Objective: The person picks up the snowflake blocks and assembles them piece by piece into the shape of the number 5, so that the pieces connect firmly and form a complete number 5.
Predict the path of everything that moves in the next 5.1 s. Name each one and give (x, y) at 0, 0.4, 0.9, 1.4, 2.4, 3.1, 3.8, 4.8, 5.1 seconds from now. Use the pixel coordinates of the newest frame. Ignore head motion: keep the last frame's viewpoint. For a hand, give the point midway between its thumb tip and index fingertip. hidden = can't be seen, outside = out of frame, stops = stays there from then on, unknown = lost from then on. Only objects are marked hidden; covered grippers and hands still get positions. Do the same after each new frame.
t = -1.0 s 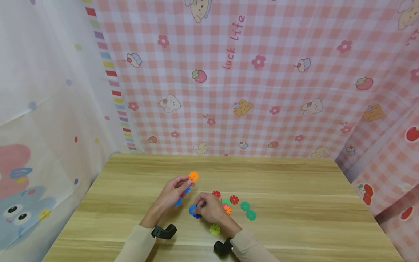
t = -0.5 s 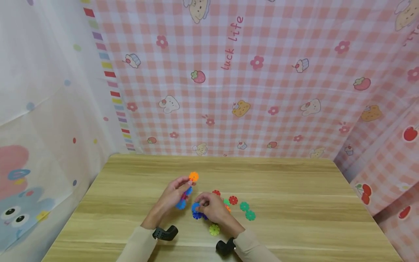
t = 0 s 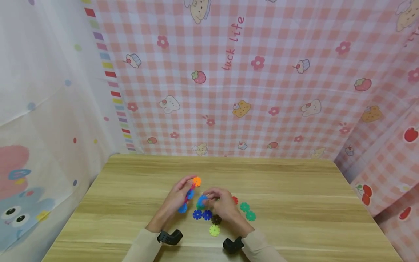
linked orange, pink and blue snowflake block chain: (190, 194) (196, 197) (205, 200) (207, 201) (210, 201) (211, 202) (209, 202) (201, 201) (201, 200)
light blue snowflake block: (203, 199) (213, 193) (218, 190) (220, 190) (223, 190) (223, 190) (219, 189) (212, 189) (212, 188)
left hand: (194, 176) (201, 178) (207, 182) (211, 183) (214, 183) (215, 183) (214, 182) (206, 181) (206, 181)
right hand: (202, 196) (212, 189) (217, 188) (219, 188) (221, 189) (221, 190) (221, 187) (247, 199) (250, 206)

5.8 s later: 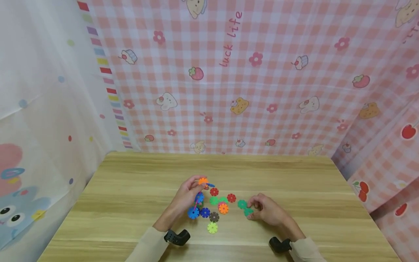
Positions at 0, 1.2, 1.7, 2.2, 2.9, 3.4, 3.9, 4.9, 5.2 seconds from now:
linked orange, pink and blue snowflake block chain: (200, 197) (203, 197) (205, 197) (206, 198) (209, 199) (209, 199) (209, 201) (206, 205) (204, 206)
teal snowflake block: (249, 212) (243, 191) (229, 184) (224, 184) (223, 185) (222, 186) (222, 189) (220, 190) (217, 190)
left hand: (205, 178) (205, 179) (209, 176) (213, 178) (215, 178) (215, 178) (215, 179) (217, 183) (215, 183)
right hand: (245, 209) (241, 188) (228, 180) (224, 181) (223, 182) (223, 183) (222, 185) (219, 186) (225, 185)

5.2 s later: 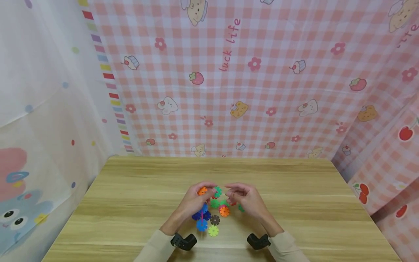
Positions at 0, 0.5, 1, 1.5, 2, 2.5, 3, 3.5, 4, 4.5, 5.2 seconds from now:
teal snowflake block: (241, 208) (241, 208) (241, 208) (242, 207) (243, 207) (244, 207) (243, 200) (234, 195) (232, 192) (228, 191) (224, 193)
right hand: (225, 187) (241, 191) (243, 200) (239, 203) (241, 204) (242, 202) (241, 195) (233, 191) (229, 188) (226, 190) (224, 189)

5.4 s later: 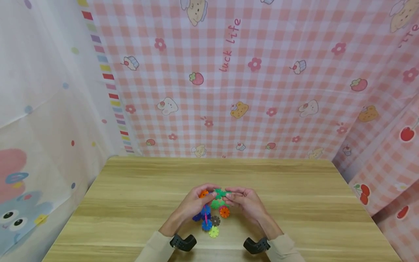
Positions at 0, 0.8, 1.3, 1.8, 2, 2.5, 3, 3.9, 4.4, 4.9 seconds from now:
teal snowflake block: (219, 193) (219, 193) (218, 193) (217, 194) (217, 194) (214, 194) (211, 192) (211, 190) stops
teal snowflake block: (224, 194) (223, 193) (223, 193) (223, 194) (222, 193) (221, 192) (218, 189) (217, 187) stops
red snowflake block: (232, 202) (232, 202) (232, 202) (232, 202) (232, 202) (232, 202) (232, 202) (232, 201) (233, 201) (233, 193)
right hand: (224, 190) (223, 190) (223, 190) (223, 190) (223, 190) (227, 187) (235, 190) (230, 197) (232, 198) (231, 190)

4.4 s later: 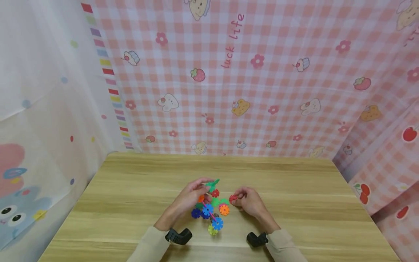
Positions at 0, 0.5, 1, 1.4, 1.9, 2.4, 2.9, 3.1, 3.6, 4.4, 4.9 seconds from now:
linked orange, pink and blue snowflake block chain: (208, 210) (206, 212) (205, 214) (205, 214) (205, 214) (204, 214) (204, 215) (204, 215) (204, 216) (203, 217) (196, 215)
teal snowflake block: (211, 187) (210, 187) (211, 189) (212, 191) (212, 191) (212, 192) (212, 191) (213, 192) (211, 192) (206, 191) (198, 191)
teal snowflake block: (216, 182) (215, 183) (218, 186) (219, 188) (219, 190) (218, 190) (219, 191) (219, 191) (218, 191) (213, 188) (204, 187)
red snowflake block: (233, 199) (233, 191) (228, 186) (227, 184) (226, 185) (226, 187) (226, 187) (226, 187) (225, 187) (220, 184) (211, 182)
left hand: (210, 182) (214, 183) (216, 185) (217, 187) (218, 188) (219, 189) (219, 189) (220, 189) (219, 189) (217, 186) (208, 183)
right hand: (232, 196) (231, 187) (228, 181) (227, 180) (226, 182) (225, 184) (225, 185) (225, 184) (225, 184) (223, 181) (225, 190)

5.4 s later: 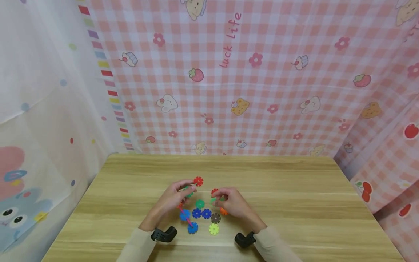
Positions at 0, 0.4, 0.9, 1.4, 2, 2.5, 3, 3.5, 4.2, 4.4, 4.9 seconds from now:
linked orange, pink and blue snowflake block chain: (185, 215) (182, 215) (182, 216) (188, 216) (193, 216) (196, 217) (198, 217) (199, 218) stops
teal snowflake block: (188, 192) (185, 194) (185, 194) (188, 194) (192, 195) (194, 196) (195, 196) (197, 197) stops
dark blue snowflake block: (197, 213) (197, 213) (198, 214) (202, 213) (214, 192) (215, 188) (211, 186) stops
right hand: (211, 198) (196, 206) (196, 210) (200, 209) (210, 188) (211, 186) (210, 184) stops

